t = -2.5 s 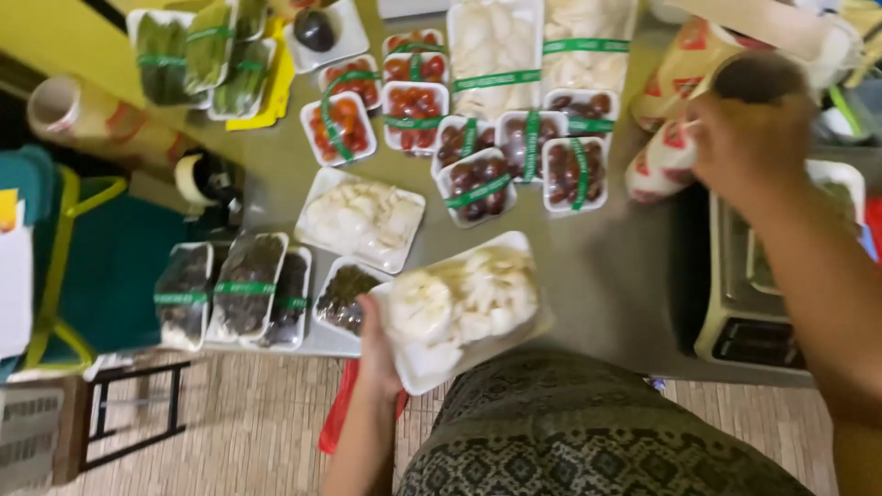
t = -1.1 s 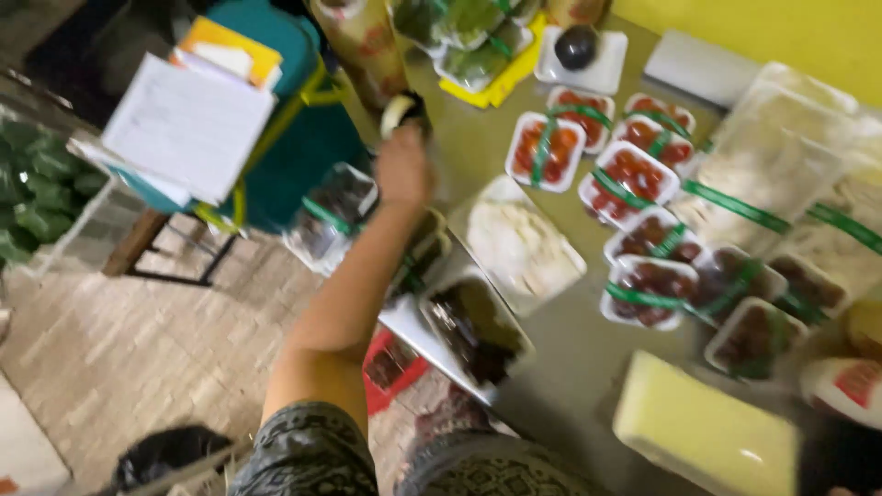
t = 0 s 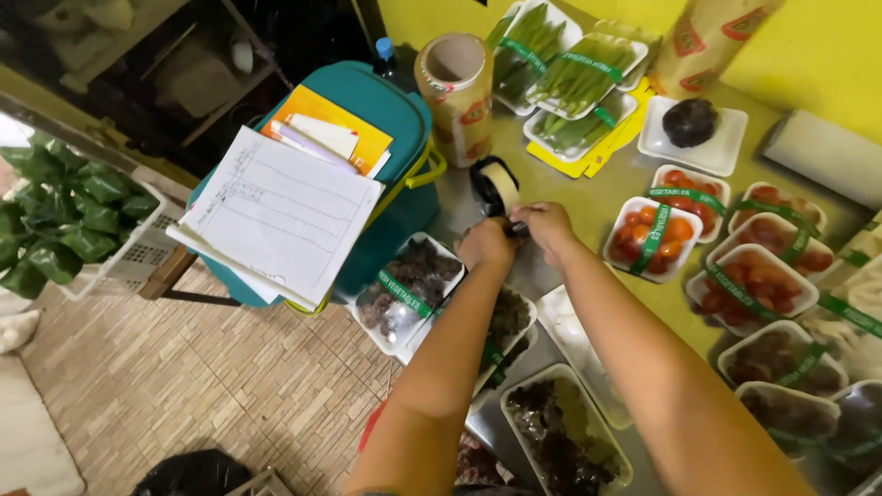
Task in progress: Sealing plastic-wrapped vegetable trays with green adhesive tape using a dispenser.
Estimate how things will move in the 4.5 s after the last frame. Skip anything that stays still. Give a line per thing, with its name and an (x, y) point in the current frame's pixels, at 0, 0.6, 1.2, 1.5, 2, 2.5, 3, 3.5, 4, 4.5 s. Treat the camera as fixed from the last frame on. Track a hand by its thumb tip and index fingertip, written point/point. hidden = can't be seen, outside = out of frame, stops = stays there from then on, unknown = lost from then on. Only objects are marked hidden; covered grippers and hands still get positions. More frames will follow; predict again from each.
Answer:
clear tape strip: hidden hidden (524, 297) (539, 286) (608, 325) outside outside outside outside hidden
left hand: (520, 237)/(509, 227) (496, 228)/(491, 224) (521, 229)/(519, 241) (523, 230)/(519, 239) (591, 258)/(588, 259) outside outside outside outside outside
right hand: (507, 212)/(510, 210) (549, 326)/(543, 327) (549, 323)/(543, 319) (565, 326)/(556, 317) (646, 383)/(637, 374) outside outside outside outside outside

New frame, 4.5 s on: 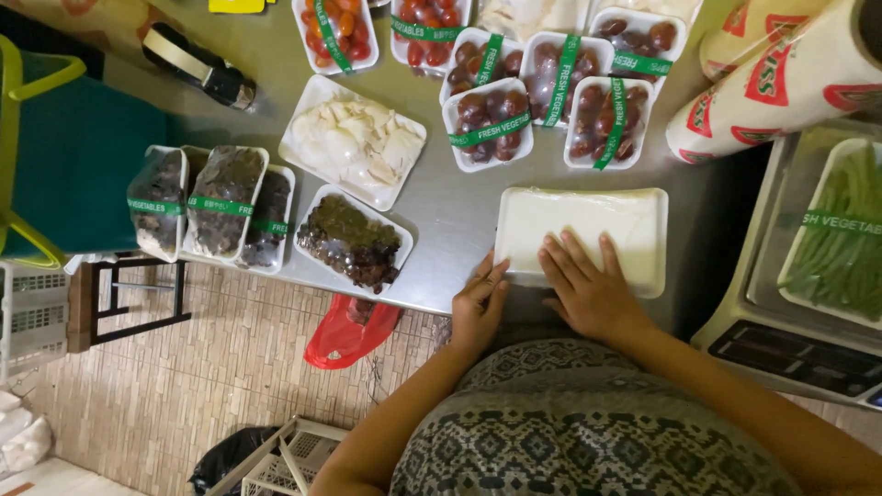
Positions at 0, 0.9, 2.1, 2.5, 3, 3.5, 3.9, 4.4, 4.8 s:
black tape dispenser: (198, 65) (198, 65) (181, 53) (204, 58) (210, 57) (215, 44) (215, 64) stops
clear tape strip: hidden hidden hidden hidden (263, 133) (280, 145) (351, 120) (569, 174) (592, 181)
left hand: (503, 282)/(508, 263) (267, 158)/(297, 159) (223, 89)/(224, 84) (236, 81)/(238, 86) (251, 76)/(262, 86) (253, 116)/(257, 125) (281, 72)/(290, 75) (488, 183)/(500, 152) (551, 222)/(532, 171)
right hand: (542, 298)/(538, 253) (441, 234)/(463, 242) (243, 81)/(261, 83) (293, 149)/(300, 152) (291, 151)/(296, 151) (286, 159)/(291, 150) (408, 147)/(406, 134) (637, 193)/(641, 167) (651, 189)/(660, 161)

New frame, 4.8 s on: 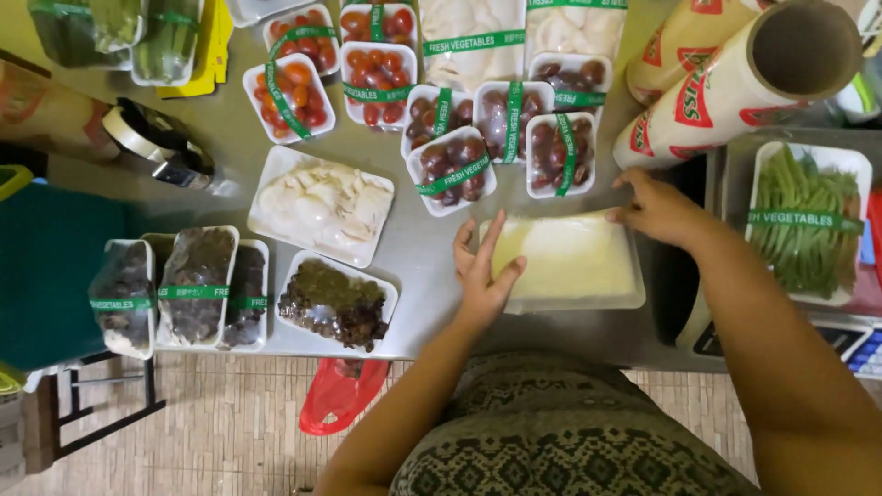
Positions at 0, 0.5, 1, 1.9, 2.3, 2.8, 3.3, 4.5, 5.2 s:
left hand: (528, 263)/(501, 217) (526, 264)/(500, 228) (524, 262)/(499, 225) (510, 263)/(460, 237) (507, 232)/(509, 230) (496, 270)/(499, 252) (497, 268)/(484, 261) (498, 239)/(490, 243) (497, 240)/(478, 219)
right hand: (614, 214)/(616, 187) (612, 228)/(620, 196) (578, 214)/(578, 179) (512, 216)/(514, 214) (513, 226)/(515, 226) (492, 249)/(495, 245) (498, 247)/(497, 240) (504, 242)/(490, 194) (553, 232)/(554, 223)

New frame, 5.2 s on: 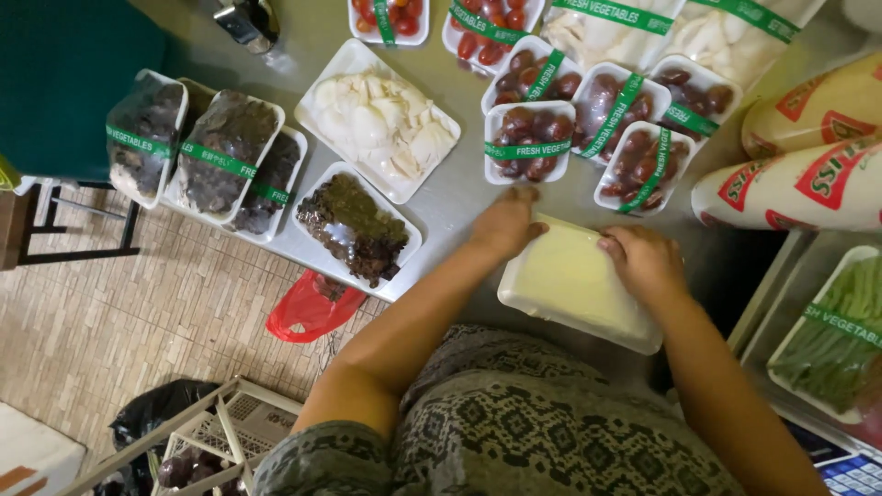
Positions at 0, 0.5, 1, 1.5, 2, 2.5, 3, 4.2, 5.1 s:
wrapped white mushroom tray: (582, 282) (588, 290) (588, 290) (579, 262) stops
green printed tape strip: hidden hidden hidden hidden hidden hidden outside outside (577, 273)
left hand: (544, 226)/(534, 198) (578, 236)/(580, 231) (551, 233)/(538, 237) (498, 290)/(531, 285) (707, 401)/(707, 390) outside outside outside (574, 216)/(568, 208)
right hand: (602, 240)/(604, 232) (621, 252)/(629, 245) (646, 261)/(655, 258) (635, 329)/(632, 314) outside outside outside outside (581, 357)/(583, 348)

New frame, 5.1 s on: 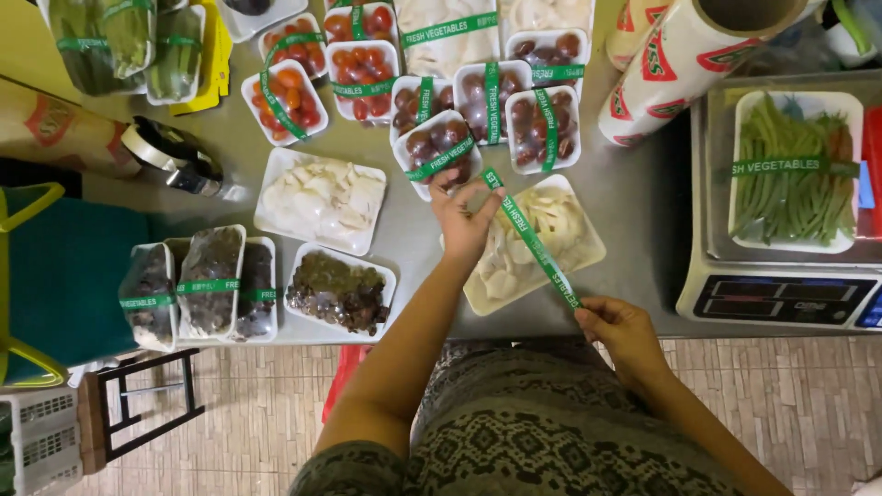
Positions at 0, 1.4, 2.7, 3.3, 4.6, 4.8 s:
wrapped white mushroom tray: (526, 245) (544, 257) (577, 240) (571, 253) outside outside
wrapped white mushroom tray: (320, 200) (320, 200) (320, 200) (320, 200) (335, 193) (358, 194)
green printed tape strip: (531, 240) (525, 251) (535, 268) (549, 282) outside outside
left hand: (501, 193)/(491, 189) (499, 221)/(496, 219) (504, 231)/(503, 232) (503, 257)/(498, 228) (279, 186)/(266, 181) (285, 170)/(282, 177)
right hand: (577, 312)/(577, 303) (573, 299)/(576, 296) (626, 284)/(611, 220) (637, 259)/(581, 235) outside (473, 125)/(466, 108)

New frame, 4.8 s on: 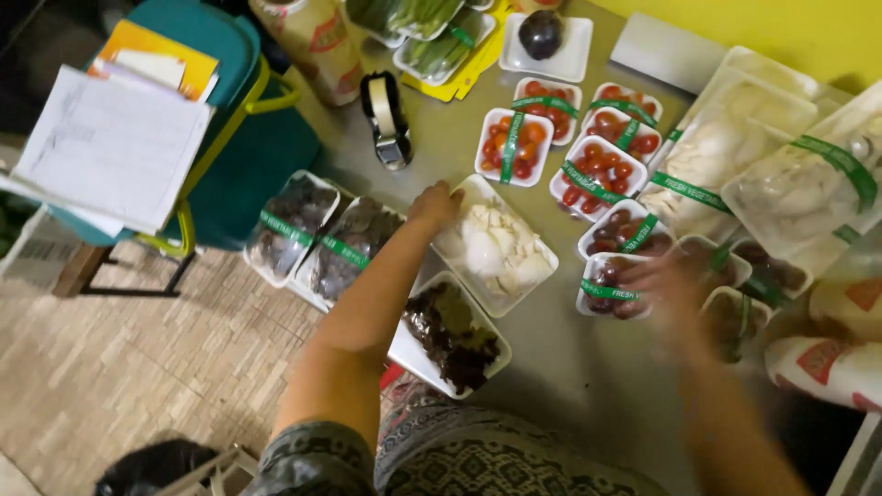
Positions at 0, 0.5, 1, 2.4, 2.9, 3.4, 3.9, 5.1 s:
wrapped white mushroom tray: (496, 245) (532, 269) (611, 384) stops
black tape dispenser: (384, 120) (384, 120) (384, 120) (384, 120) (384, 120) (374, 126) (433, 178) (452, 174)
left hand: (460, 191)/(447, 190) (492, 227)/(502, 211) (559, 387)/(563, 388) (596, 450)/(608, 448) (380, 173)/(366, 153) (403, 160)/(399, 153) (455, 214)/(452, 210) (469, 216)/(462, 220)
right hand: (656, 273)/(657, 255) (627, 329)/(581, 323) (657, 440)/(700, 425) (712, 481)/(711, 471) (606, 322)/(604, 308) (390, 133)/(405, 143) (451, 197)/(454, 198) (484, 311)/(485, 309)

